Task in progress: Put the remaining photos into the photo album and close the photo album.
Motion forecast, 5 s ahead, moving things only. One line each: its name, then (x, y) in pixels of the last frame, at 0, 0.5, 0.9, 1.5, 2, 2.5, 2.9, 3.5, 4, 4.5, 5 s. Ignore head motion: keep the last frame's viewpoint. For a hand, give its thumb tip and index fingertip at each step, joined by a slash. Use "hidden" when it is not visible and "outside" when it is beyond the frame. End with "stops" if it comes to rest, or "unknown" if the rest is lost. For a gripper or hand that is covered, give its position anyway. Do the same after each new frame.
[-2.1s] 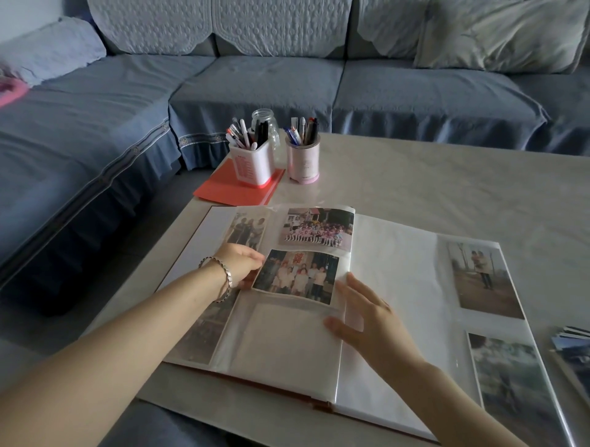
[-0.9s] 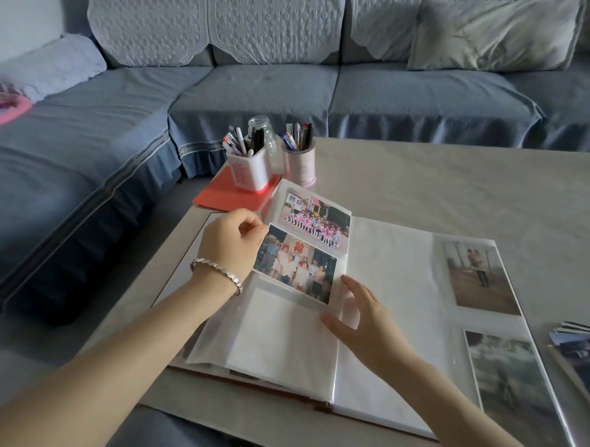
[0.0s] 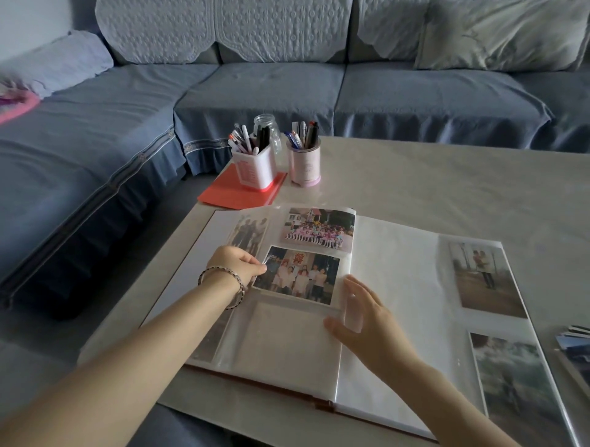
white-bordered family photo: (297, 275) (301, 262) (307, 262) (311, 262) (307, 266) (307, 269) (305, 271) (306, 280) stops
dark blue group photo: (578, 361) (578, 361) (578, 361) (578, 361) (578, 361) (578, 361) (578, 361) (578, 361) (578, 361) outside outside
left hand: (264, 268)/(262, 272) (265, 236)/(262, 244) (263, 242)/(264, 247) (274, 236)/(273, 238) (275, 243)/(270, 242) (275, 246)/(267, 241) (266, 252)/(266, 247) (268, 271)/(278, 269) (407, 303)/(406, 299) (447, 323)/(458, 325) (444, 331)/(469, 337)
right hand: (324, 316)/(342, 271) (321, 318)/(337, 276) (322, 316)/(339, 274) (324, 320)/(344, 272) (322, 319)/(343, 271) (322, 321)/(343, 272) (321, 321)/(343, 273) (319, 308)/(330, 263) (515, 353)/(508, 326) outside outside

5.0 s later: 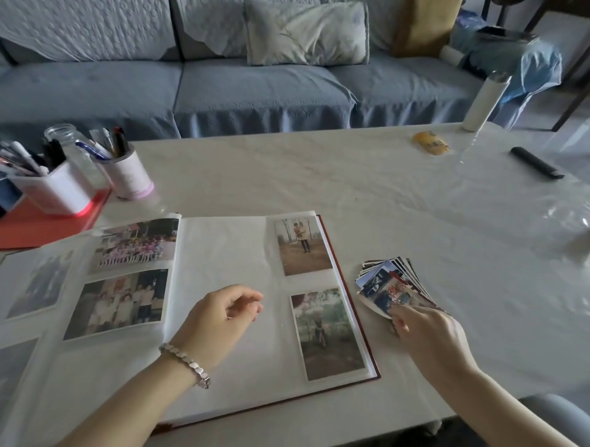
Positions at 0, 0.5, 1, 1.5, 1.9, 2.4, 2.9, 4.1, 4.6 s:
dark blue group photo: (396, 297) (372, 282) (180, 298) outside outside (12, 407) (88, 382) (105, 386) (96, 388)
left hand: (254, 305)/(266, 303) (241, 304)/(251, 309) (153, 313)/(145, 303) outside outside outside (32, 386)/(43, 380) (29, 399)/(35, 381) (27, 399)/(26, 383)
right hand: (415, 361)/(410, 345) (368, 279)/(364, 278) (174, 334)/(178, 333) (107, 370)/(128, 302) (107, 376)/(127, 308) (108, 377)/(131, 309) (110, 376)/(133, 308) stops

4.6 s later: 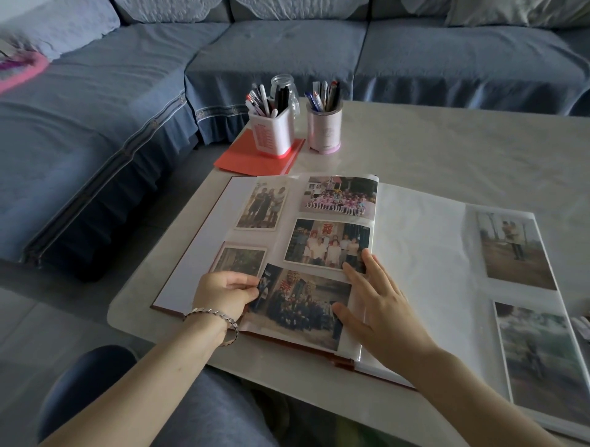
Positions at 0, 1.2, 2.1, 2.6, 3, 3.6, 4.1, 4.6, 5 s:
dark blue group photo: (298, 306) (306, 300) (310, 303) (309, 305) (309, 306) (315, 299) stops
left hand: (258, 292)/(264, 281) (275, 285)/(265, 272) (270, 289)/(266, 285) (267, 287)/(270, 282) (267, 287)/(269, 280) (268, 292)/(311, 252) (418, 268)/(425, 253) (515, 305)/(538, 318) (587, 290)/(571, 309)
right hand: (337, 304)/(340, 257) (331, 308)/(333, 262) (330, 302)/(332, 259) (330, 303)/(331, 260) (331, 304)/(332, 259) (346, 305)/(339, 266) (517, 317)/(502, 296) outside outside

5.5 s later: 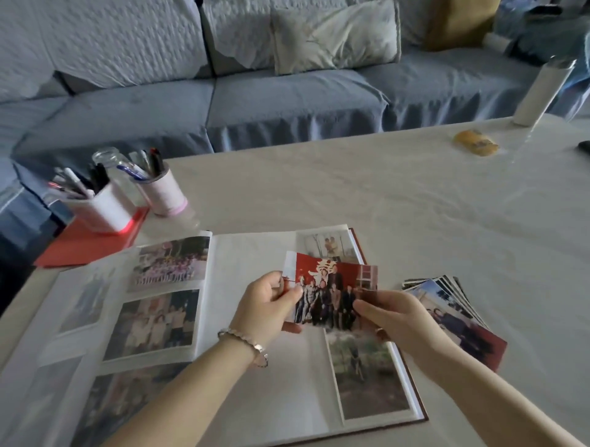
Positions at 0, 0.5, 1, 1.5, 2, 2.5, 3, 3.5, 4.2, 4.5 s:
group photo with red backdrop: (330, 292) (325, 227) (309, 250) (263, 249) (257, 253) (235, 254) (232, 253) (227, 253) (244, 269) (244, 269)
left hand: (300, 282)/(293, 294) (280, 283)/(265, 247) (281, 278)/(268, 279) (284, 281)/(269, 254) (240, 291)/(218, 257) (240, 290)/(218, 254) (240, 290)/(219, 256) (240, 289)/(219, 256) (279, 326)/(267, 292) (286, 332)/(273, 294)
right hand: (351, 303)/(345, 305) (354, 237)/(354, 252) (341, 268)/(342, 275) (294, 262)/(298, 268) (308, 255)/(301, 255) (281, 251)/(286, 256) (288, 253)/(287, 251) (288, 249)/(288, 247) (408, 304)/(407, 292) (441, 381)/(448, 366)

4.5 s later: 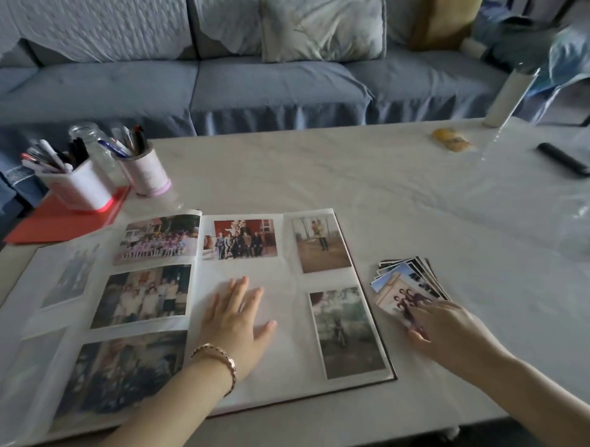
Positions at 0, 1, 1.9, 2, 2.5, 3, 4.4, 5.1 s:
group portrait on red carpet: (412, 304) (412, 304) (412, 304) (412, 304) (412, 304) (414, 315) (352, 293) (304, 331)
left hand: (273, 308)/(261, 272) (334, 328)/(327, 342) (284, 321)/(289, 322) (264, 313)/(253, 270) (242, 310)/(241, 278) (259, 312)/(241, 282) (267, 308)/(259, 326) (275, 306)/(268, 316)
right hand: (415, 353)/(422, 339) (404, 313)/(398, 312) (346, 275)/(338, 299) (352, 300)/(345, 312) (310, 314)/(292, 286) (375, 313)/(374, 291) (375, 304)/(369, 302) (323, 336)/(322, 340)

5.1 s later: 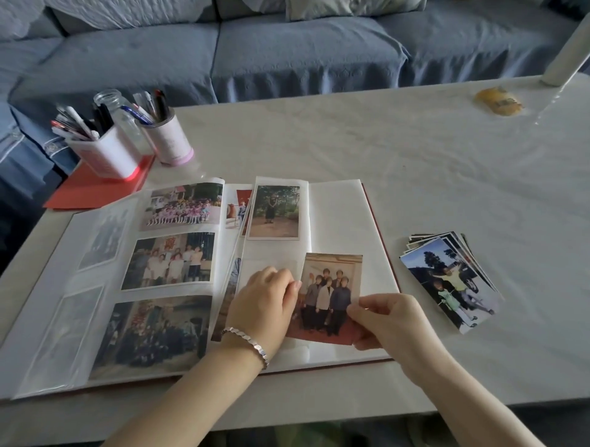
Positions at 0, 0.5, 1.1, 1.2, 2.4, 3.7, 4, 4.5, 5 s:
group portrait on red carpet: (325, 299) (305, 299) (294, 300) (282, 299) (268, 302) (261, 318) stops
photo of children under blue sky: (452, 284) (452, 284) (452, 284) (452, 284) (452, 284) (447, 272) (431, 203) (302, 204) (240, 185)
left hand: (296, 273)/(289, 283) (291, 283)/(283, 285) (252, 282)/(238, 258) (251, 282)/(238, 258) (249, 281)/(237, 256) (325, 264)/(325, 242) (359, 233)/(333, 247) (287, 195)/(277, 220) (230, 187)/(222, 203)
right hand: (345, 304)/(343, 308) (321, 302)/(313, 313) (314, 301)/(309, 298) (301, 298)/(306, 276) (294, 304)/(299, 309) (431, 286)/(437, 295) (427, 218)/(421, 205) (349, 233)/(340, 227) (284, 255)/(285, 220)

